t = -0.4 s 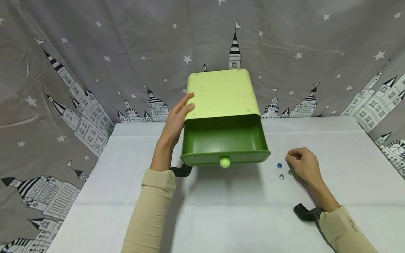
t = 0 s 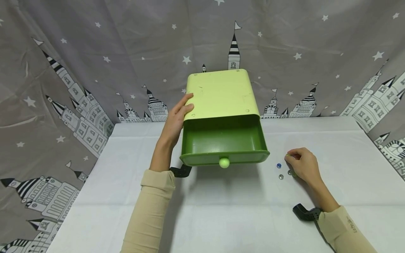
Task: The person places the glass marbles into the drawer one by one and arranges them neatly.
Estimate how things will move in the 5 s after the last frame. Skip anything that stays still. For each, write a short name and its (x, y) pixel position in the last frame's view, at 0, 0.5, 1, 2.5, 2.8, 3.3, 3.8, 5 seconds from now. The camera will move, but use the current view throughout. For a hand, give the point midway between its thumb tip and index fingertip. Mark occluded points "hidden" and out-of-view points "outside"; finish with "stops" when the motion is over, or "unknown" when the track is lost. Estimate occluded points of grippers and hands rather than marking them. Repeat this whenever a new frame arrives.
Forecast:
yellow-green glass marble: (287, 155) (287, 155) (287, 155) (286, 145) (285, 145) (284, 145) (281, 144) (258, 134)
right hand: (280, 155) (280, 155) (279, 155) (276, 146) (276, 145) (275, 147) (272, 146) (250, 135)

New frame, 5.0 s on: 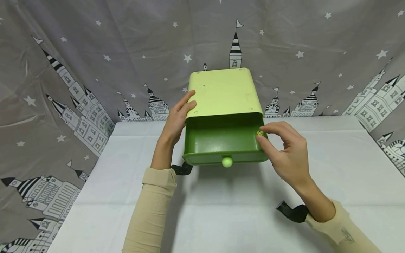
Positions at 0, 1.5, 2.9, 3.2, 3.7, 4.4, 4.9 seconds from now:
right hand: (252, 135) (256, 132) (286, 146) (286, 149) (285, 153) (283, 157) (281, 160)

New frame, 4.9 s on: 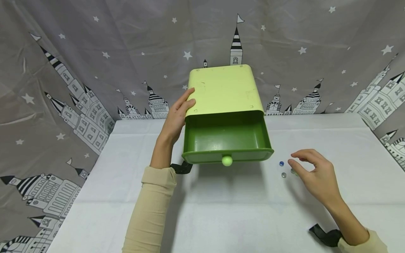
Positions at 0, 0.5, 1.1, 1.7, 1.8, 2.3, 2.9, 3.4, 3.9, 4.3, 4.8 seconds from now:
right hand: (282, 159) (279, 162) (277, 165) (275, 171) (275, 171) stops

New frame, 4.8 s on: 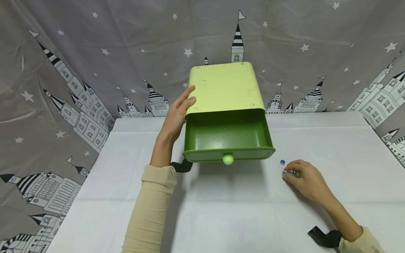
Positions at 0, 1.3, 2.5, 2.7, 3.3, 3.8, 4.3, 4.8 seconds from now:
clear gray glass marble: (285, 172) (289, 166) (289, 165) (290, 164) (294, 161) (295, 159) (293, 157) (291, 152)
right hand: (275, 173) (279, 167) (279, 165) (280, 164) (285, 162) (286, 160) (284, 158) (283, 153)

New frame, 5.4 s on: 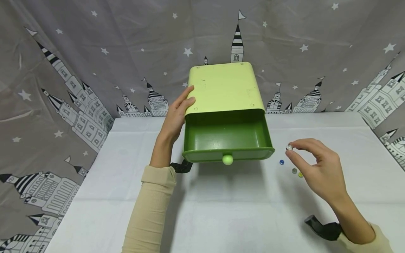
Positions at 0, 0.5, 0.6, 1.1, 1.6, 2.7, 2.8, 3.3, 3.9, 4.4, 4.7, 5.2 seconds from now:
clear gray glass marble: (289, 148) (281, 143) (278, 142) (271, 136) (263, 132) hidden hidden hidden hidden hidden hidden hidden
right hand: (280, 149) (273, 144) (271, 143) (262, 136) (254, 133) (256, 134) (259, 133) (271, 135) (278, 141) (281, 146) (281, 147) (281, 150)

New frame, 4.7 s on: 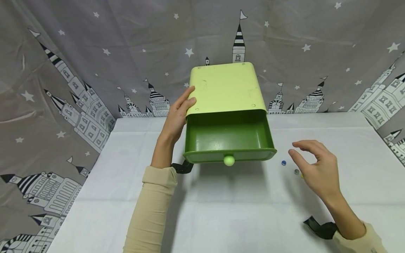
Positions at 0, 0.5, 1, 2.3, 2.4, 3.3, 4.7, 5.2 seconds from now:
right hand: (283, 148) (283, 150) (280, 153) (276, 160) stops

